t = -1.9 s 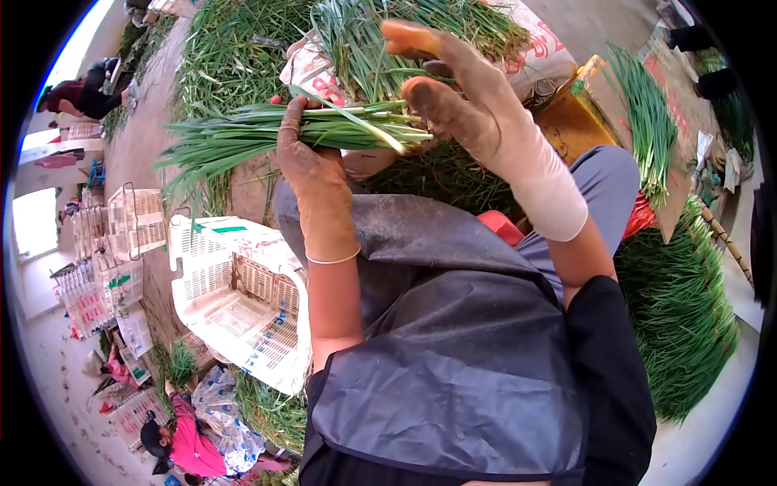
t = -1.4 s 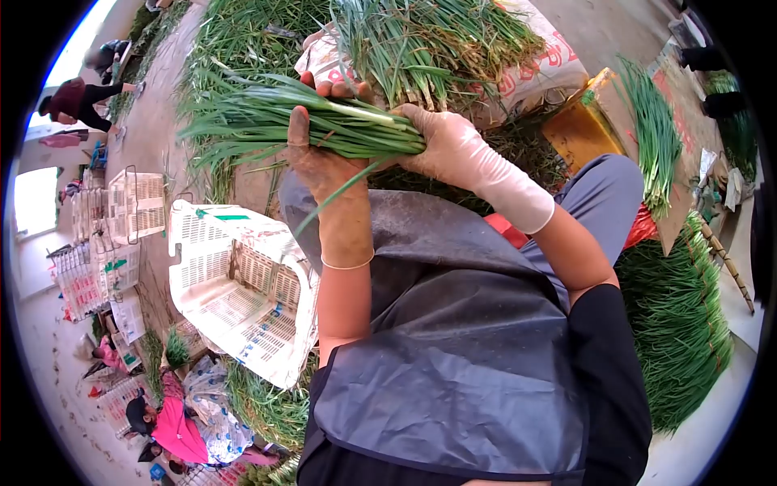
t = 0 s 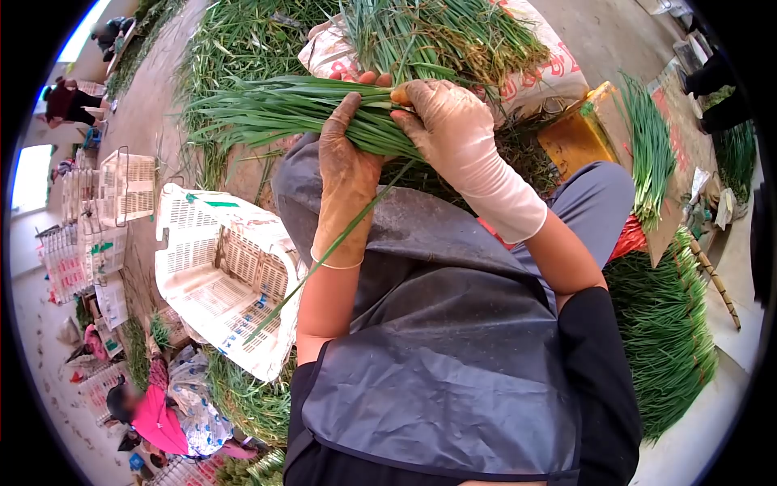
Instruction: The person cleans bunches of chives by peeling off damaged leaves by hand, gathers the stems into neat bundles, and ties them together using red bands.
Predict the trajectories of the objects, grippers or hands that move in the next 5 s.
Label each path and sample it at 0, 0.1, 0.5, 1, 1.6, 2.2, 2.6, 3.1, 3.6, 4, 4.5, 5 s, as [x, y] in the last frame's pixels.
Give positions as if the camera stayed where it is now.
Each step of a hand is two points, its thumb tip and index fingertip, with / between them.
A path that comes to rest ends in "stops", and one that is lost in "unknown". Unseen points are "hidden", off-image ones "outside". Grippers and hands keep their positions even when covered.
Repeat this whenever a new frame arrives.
bunch of green chives: [318, 109] [321, 109] [318, 111] [311, 105] outside outside outside [544, 28] [417, 141] [415, 159] [416, 127] [329, 113]
left hand: [356, 93]/[365, 74] [357, 92]/[364, 74] [354, 90]/[355, 76] [330, 84]/[319, 72] [431, 121]/[432, 110] [612, 2]/outside outside [536, 114]/[529, 102] [425, 230]/[423, 232] [405, 231]/[400, 231] [439, 206]/[442, 210] [328, 85]/[340, 69]
right hand: [399, 116]/[405, 98] [396, 112]/[405, 94] [385, 111]/[392, 96] [429, 119]/[441, 65] [536, 46]/[541, 25] [569, 11]/outside [545, 5]/[541, 4] [515, 63]/[506, 40] [577, 103]/[588, 80] [552, 127]/[534, 129] [438, 196]/[429, 178] [413, 172]/[413, 136]

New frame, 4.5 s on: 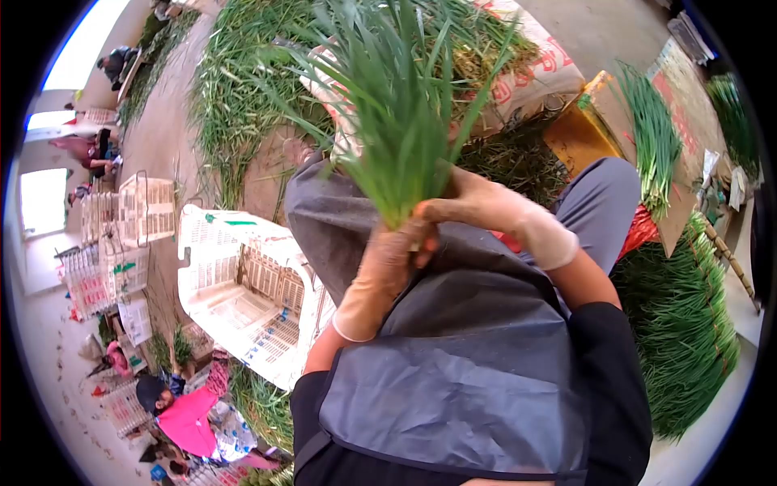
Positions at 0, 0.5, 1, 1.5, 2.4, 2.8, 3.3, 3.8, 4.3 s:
bunch of green chives: [401, 140] [322, 134] [319, 135] [332, 134] [292, 174] [295, 163] [303, 161] [263, 186] [276, 179]
left hand: [428, 211]/[434, 215] [319, 109]/[330, 92] [297, 107]/[307, 84] [340, 113]/[348, 102] [252, 152]/[263, 124] [264, 151]/[273, 126] [288, 143]/[295, 123] [228, 164]/[231, 151] [239, 163]/[244, 135]
right hand: [423, 202]/[419, 186] [405, 181]/[403, 147] [408, 158]/[402, 140] [438, 166]/[459, 193] [444, 169]/[444, 171] [378, 193]/[380, 173] [407, 153]/[415, 159] [503, 147]/[509, 142] [374, 171]/[371, 160]

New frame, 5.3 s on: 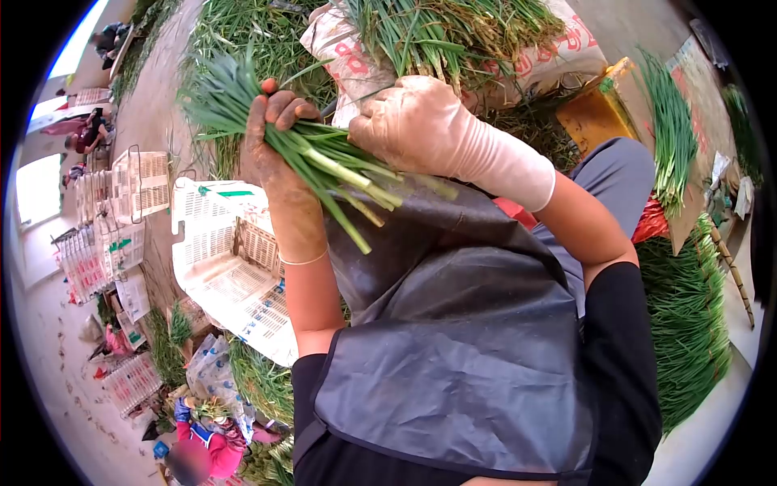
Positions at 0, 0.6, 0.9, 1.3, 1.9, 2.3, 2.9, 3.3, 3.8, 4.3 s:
bunch of green chives: [289, 136] [306, 119] [314, 114] [335, 107] [285, 63] [240, 86] [212, 97] [300, 29] [240, 26] outside
left hand: [260, 101]/[269, 88] [271, 90]/[284, 72] [287, 86]/[304, 66] [328, 78]/[331, 70] [277, 33]/[275, 31] [217, 64]/[222, 62] [174, 70]/[181, 67] outside [209, 5]/[216, 3] outside
right hand: [371, 139]/[370, 125] [428, 134]/[429, 114] [423, 142]/[425, 113] [430, 87]/[426, 82] [587, 113]/[579, 120] [680, 92]/[672, 90] [501, 22]/[486, 21] [353, 30]/[345, 25] [490, 94]/[468, 81] [504, 92]/[486, 112]

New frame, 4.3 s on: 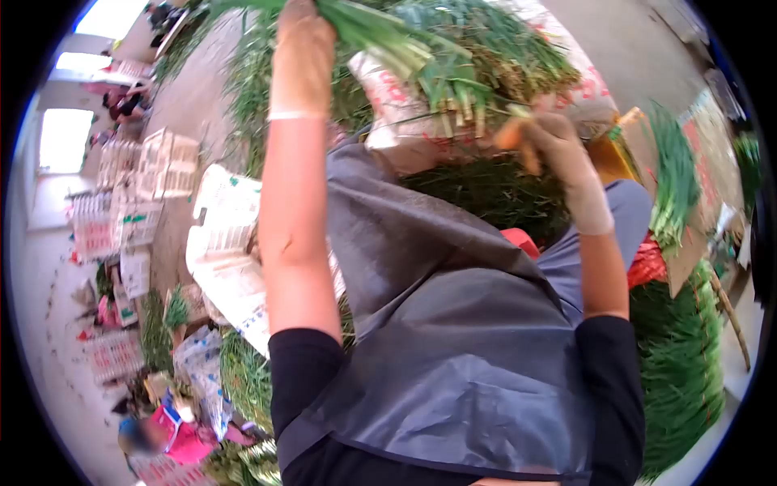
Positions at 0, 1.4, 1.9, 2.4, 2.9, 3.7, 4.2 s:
bunch of green chives: [338, 18] [366, 116] [326, 127] [334, 123] [343, 122] [325, 131] [353, 129]
left hand: outside [351, 97]/[351, 64] [306, 104]/[302, 84] [320, 113]/[310, 78] [329, 104]/[323, 77] [290, 106]/[288, 89] [345, 102]/[342, 91]
right hand: [516, 123]/[501, 139] [452, 132]/[445, 115] [502, 157]/[502, 155] [404, 168]/[411, 152] [415, 146]/[418, 148] [404, 162]/[398, 142] [412, 124]/[412, 120]

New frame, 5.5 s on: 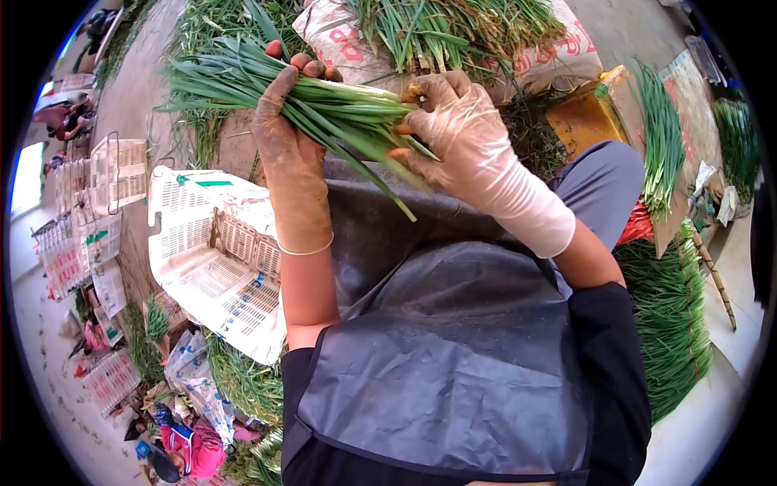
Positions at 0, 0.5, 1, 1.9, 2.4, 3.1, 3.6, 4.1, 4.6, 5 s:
bunch of green chives: [310, 100] [247, 118] [243, 105] [219, 119] [221, 131] [238, 129] [205, 137] [217, 130] [233, 116] [217, 119]
left hand: [292, 73]/[277, 47] [212, 101]/[200, 81] [224, 87]/[208, 68] [189, 100]/[182, 81] [189, 108]/[183, 82] [211, 96]/[204, 68] [190, 113]/[175, 83] [213, 103]/[198, 75] [236, 87]/[219, 67] [204, 90]/[191, 82]
right hand: [407, 143]/[406, 126] [486, 120]/[476, 122] [354, 134]/[355, 121] [426, 107]/[414, 63] [445, 126]/[451, 123] [382, 143]/[391, 155] [351, 206]/[341, 163] [362, 156]/[367, 151] [332, 136]/[339, 132] [441, 135]/[443, 134]

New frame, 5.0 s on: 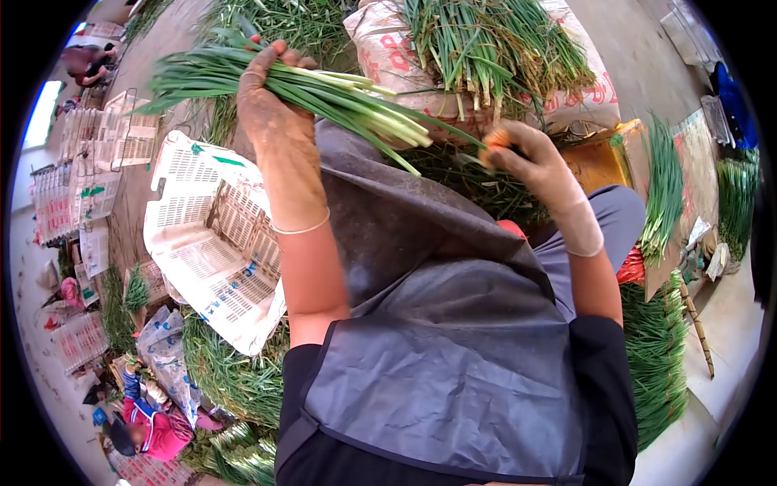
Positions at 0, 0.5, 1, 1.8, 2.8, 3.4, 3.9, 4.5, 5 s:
bunch of green chives: [285, 83] [390, 29] hidden [628, 16] [684, 217] [675, 203] [656, 210] stops
left hand: [271, 53]/[257, 41] [370, 14]/outside unknown
right hand: [490, 154]/[488, 154] [421, 117]/[452, 11] [639, 53]/[658, 37] [656, 98]/[672, 88] [732, 238]/[731, 240] [653, 238]/[666, 235] [663, 261]/[661, 260] [679, 250]/[674, 247] [677, 240]/[677, 235]

